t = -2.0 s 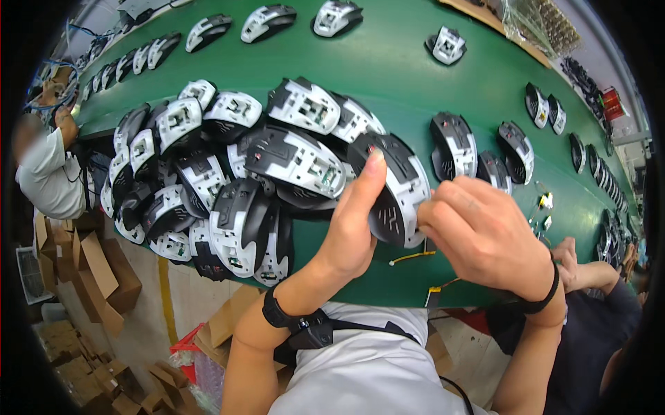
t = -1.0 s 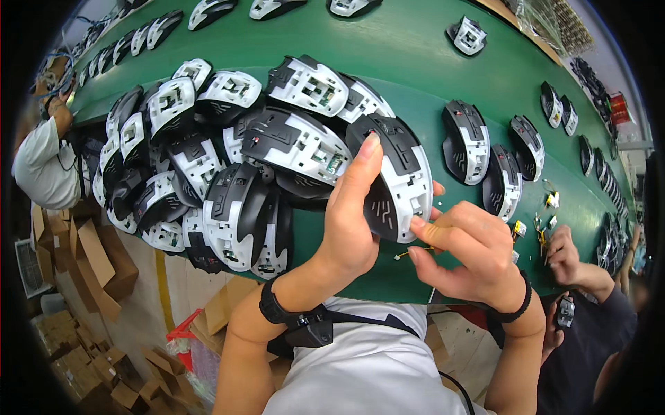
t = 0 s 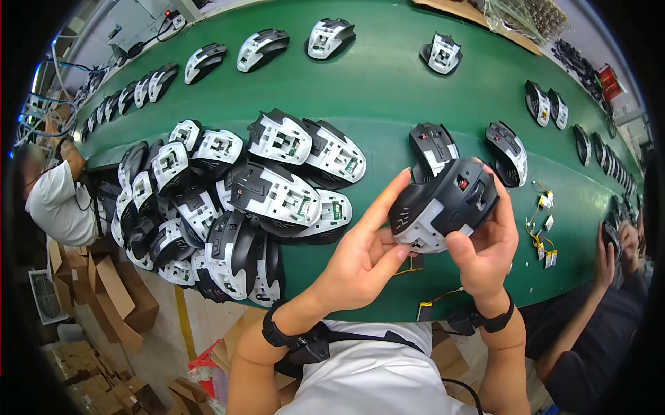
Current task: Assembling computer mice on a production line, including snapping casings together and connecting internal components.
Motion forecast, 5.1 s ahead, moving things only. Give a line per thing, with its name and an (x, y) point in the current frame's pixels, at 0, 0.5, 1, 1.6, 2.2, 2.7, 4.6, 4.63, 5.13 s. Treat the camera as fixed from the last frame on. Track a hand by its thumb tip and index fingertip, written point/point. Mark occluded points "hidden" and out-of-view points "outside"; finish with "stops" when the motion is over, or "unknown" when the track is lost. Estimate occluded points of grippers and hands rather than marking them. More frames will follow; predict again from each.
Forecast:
black and white mouse shell: (444, 205) (442, 209) (431, 212) (329, 195) (355, 194) (363, 194) (357, 188) stops
small silver battery with yellow tape and wires: hidden hidden hidden hidden (430, 229) (391, 243) (383, 223) stops
left hand: (411, 248)/(403, 175) (401, 245)/(403, 169) (391, 239)/(397, 168) (290, 247)/(371, 155) (335, 229)/(387, 183) (327, 194)/(391, 183) (325, 192)/(383, 186) (327, 193)/(384, 186) (312, 189)/(378, 184)
right hand: (444, 236)/(479, 161) (424, 249)/(477, 170) (411, 252)/(469, 177) (406, 270)/(397, 210) (421, 253)/(425, 210) (406, 253)/(403, 241) (396, 261)/(380, 239) (396, 260)/(380, 239) (404, 262)/(384, 236)

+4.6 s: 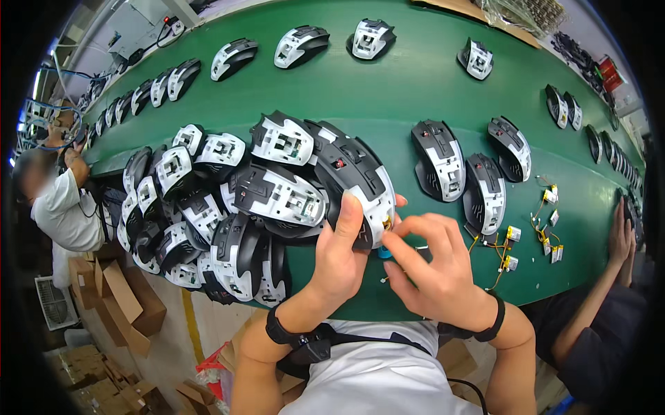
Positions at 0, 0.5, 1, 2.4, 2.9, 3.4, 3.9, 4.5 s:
black and white mouse shell: (359, 189) (357, 192) (351, 189) (365, 198) (371, 203) (379, 202) (365, 197) (370, 199)
small silver battery with yellow tape and wires: (387, 222) (384, 222) (377, 220) (386, 233) (395, 238) (391, 233) stops
left hand: (331, 195)/(387, 187) (316, 190)/(381, 185) (308, 189)/(376, 179) (317, 190)/(390, 185) (336, 201)/(397, 195) (360, 194)/(401, 198) (320, 191)/(387, 184) (334, 183)/(400, 190)
right hand: (401, 260)/(385, 239) (410, 262)/(388, 236) (407, 266)/(384, 239) (417, 260)/(398, 245) (411, 267)/(392, 245) (407, 257)/(395, 238) (413, 258)/(396, 240) (416, 257)/(401, 242)

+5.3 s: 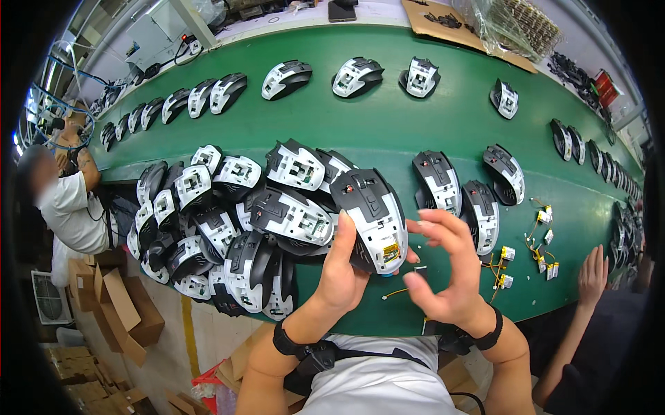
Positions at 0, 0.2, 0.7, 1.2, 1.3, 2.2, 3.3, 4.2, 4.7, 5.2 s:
black and white mouse shell: (371, 220) (392, 217) (479, 100) (488, 114) stops
black and white mouse shell: (504, 100) (504, 100) (504, 100) (505, 107) (504, 110) (361, 237) (369, 243) (382, 246) stops
small silver battery with yellow tape and wires: (391, 251) (408, 231) (451, 176) (487, 122) stops
left hand: (332, 209)/(397, 210) (383, 246)/(398, 212) (406, 255)/(416, 223) (411, 263)/(417, 243) (416, 269)/(422, 246) (306, 220)/(351, 193) (311, 238)/(357, 194) (338, 223)/(386, 203) (348, 216)/(387, 196) (346, 212)/(387, 200)
right hand: (410, 274)/(420, 226) (389, 279)/(422, 202) (464, 109)/(485, 107) (492, 106)/(504, 89) (494, 108)/(500, 88) (382, 296)/(384, 288) (412, 240)/(412, 233) (419, 282)/(428, 276) (417, 286)/(419, 283) (418, 287)/(421, 285)

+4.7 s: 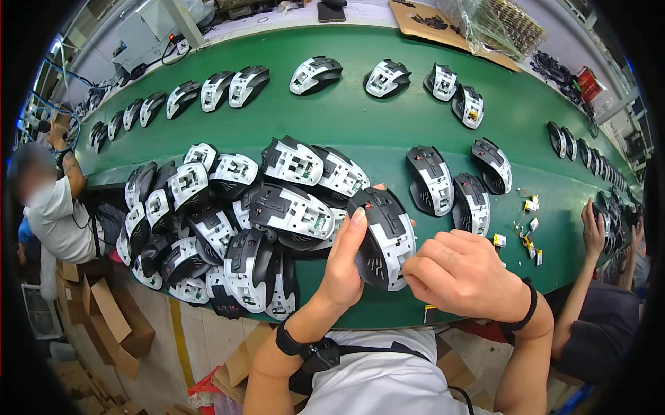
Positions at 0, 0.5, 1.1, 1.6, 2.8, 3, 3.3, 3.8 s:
black and white mouse shell: (382, 238) (380, 234) (381, 233) (379, 234) (410, 244) (432, 200) (434, 205) (426, 219)
left hand: (351, 209)/(384, 189) (347, 205)/(384, 193) (343, 203)/(383, 198) (341, 206)/(383, 202) (378, 221)/(420, 221) (407, 247)/(402, 196) (408, 242)/(400, 194) (391, 241)/(393, 197)
right hand: (419, 272)/(422, 268) (420, 273)/(424, 271) (416, 266)/(418, 264) (420, 265)/(420, 264) (432, 249)/(411, 205) (445, 220)/(445, 182) (438, 235)/(451, 188) (412, 258)/(454, 192)

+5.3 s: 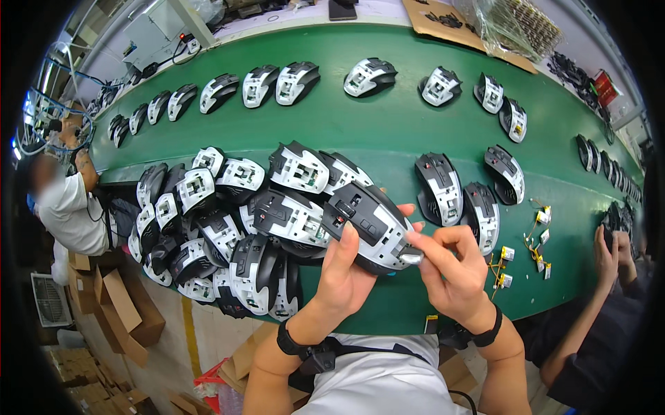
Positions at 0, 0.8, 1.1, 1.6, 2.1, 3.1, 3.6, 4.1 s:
black and white mouse shell: (372, 226) (374, 233) (379, 239) (363, 229) (362, 228) (368, 231) (385, 239) (368, 227)
small silver battery with yellow tape and wires: (410, 256) (412, 273) (413, 278) (405, 261) (400, 261) (395, 266) (404, 272) (395, 256)
left hand: (339, 223)/(384, 191) (358, 233)/(391, 201) (367, 232)/(399, 208) (342, 223)/(380, 196) (339, 223)/(378, 195) (331, 211)/(388, 207) (360, 215)/(402, 220) (321, 215)/(385, 200)
right hand: (423, 257)/(414, 235) (416, 283)/(427, 279) (418, 288)/(429, 282) (412, 263)/(414, 246) (405, 259)/(414, 256) (400, 283)/(403, 265) (403, 281)/(416, 269) (400, 273)/(404, 265)

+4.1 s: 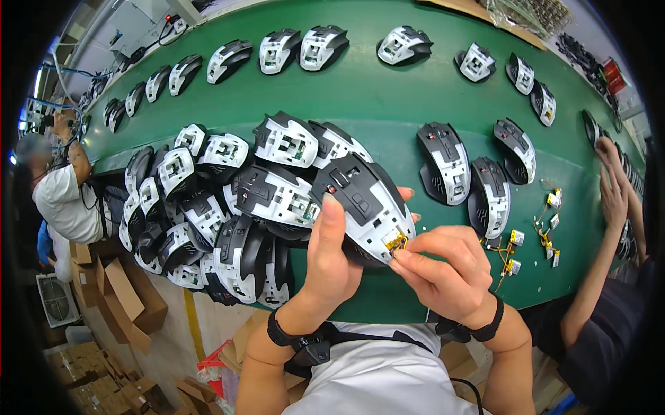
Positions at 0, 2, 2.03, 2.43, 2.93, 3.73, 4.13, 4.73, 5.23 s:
black and white mouse shell: (365, 209) (360, 212) (360, 210) (358, 211) (371, 216) (365, 213) (362, 213) (361, 213) (373, 220)
left hand: (310, 196)/(384, 177) (302, 193)/(378, 177) (301, 192)/(377, 175) (305, 194)/(376, 177) (313, 189)/(389, 182) (313, 189)/(377, 179) (301, 187)/(378, 177) (310, 188)/(377, 179) (326, 188)/(392, 189)
right hand: (400, 261)/(405, 253) (422, 268)/(403, 258) (423, 268)/(402, 257) (417, 272)/(393, 254) (431, 264)/(412, 255) (414, 266)/(398, 252) (420, 274)/(398, 255) (410, 273)/(394, 257) (427, 265)/(405, 258)

